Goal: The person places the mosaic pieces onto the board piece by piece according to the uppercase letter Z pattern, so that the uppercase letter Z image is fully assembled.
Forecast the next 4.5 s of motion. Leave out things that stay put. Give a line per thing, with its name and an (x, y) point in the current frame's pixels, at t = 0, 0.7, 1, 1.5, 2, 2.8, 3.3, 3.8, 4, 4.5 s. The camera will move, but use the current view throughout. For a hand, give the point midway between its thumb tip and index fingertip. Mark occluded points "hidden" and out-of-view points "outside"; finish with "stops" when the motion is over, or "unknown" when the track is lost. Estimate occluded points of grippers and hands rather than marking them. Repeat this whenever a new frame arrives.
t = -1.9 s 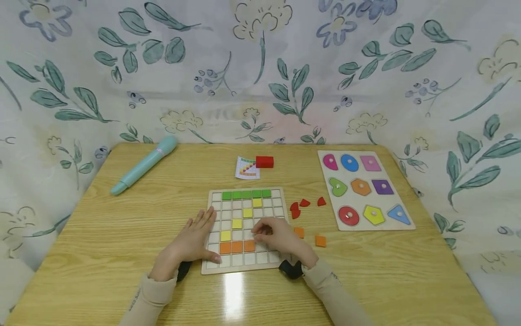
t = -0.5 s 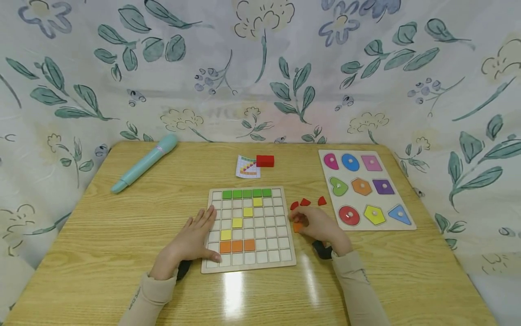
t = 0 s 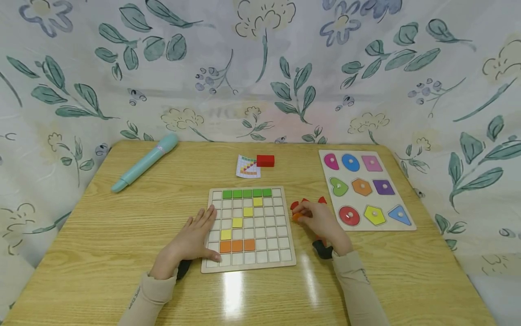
orange square tile: (297, 217) (267, 234) (261, 243) stops
orange square tile: (321, 241) (321, 241) (321, 241) (321, 241) (319, 238) (315, 233) (278, 236) (273, 244) stops
right hand: (290, 216) (260, 227) (253, 234) (252, 236) (287, 222) (308, 230) (272, 229) (263, 236) (260, 240) (261, 240)

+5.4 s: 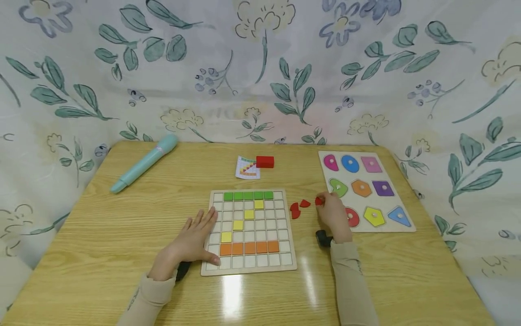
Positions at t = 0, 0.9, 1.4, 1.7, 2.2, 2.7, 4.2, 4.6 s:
red quarter-circle tile: (319, 201) (293, 199) (293, 199) (294, 199) (294, 199) (294, 199) (301, 208) (302, 200)
red quarter-circle tile: (304, 204) (305, 203) (297, 202) (279, 202) (267, 203) stops
right hand: (313, 200) (302, 203) (289, 200) (274, 201) (259, 201) (288, 190) (295, 208) (296, 200)

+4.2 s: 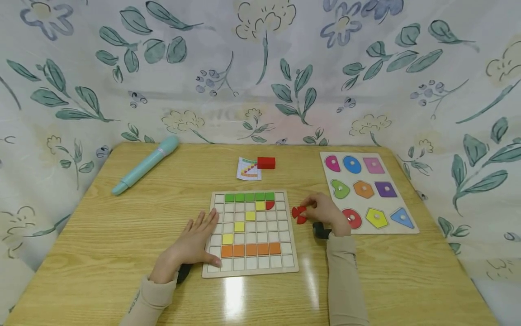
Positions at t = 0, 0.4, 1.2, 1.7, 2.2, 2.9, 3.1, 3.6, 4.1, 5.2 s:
red quarter-circle tile: (302, 209) (303, 201) (262, 216) stops
red quarter-circle tile: (295, 213) (295, 213) (295, 213) (295, 213) (295, 211) (296, 209) (298, 201) (297, 196) (257, 222) (249, 226)
right hand: (297, 209) (298, 201) (254, 213) (253, 210) (267, 204) (286, 211) (287, 205) (290, 198) (253, 219) (271, 210)

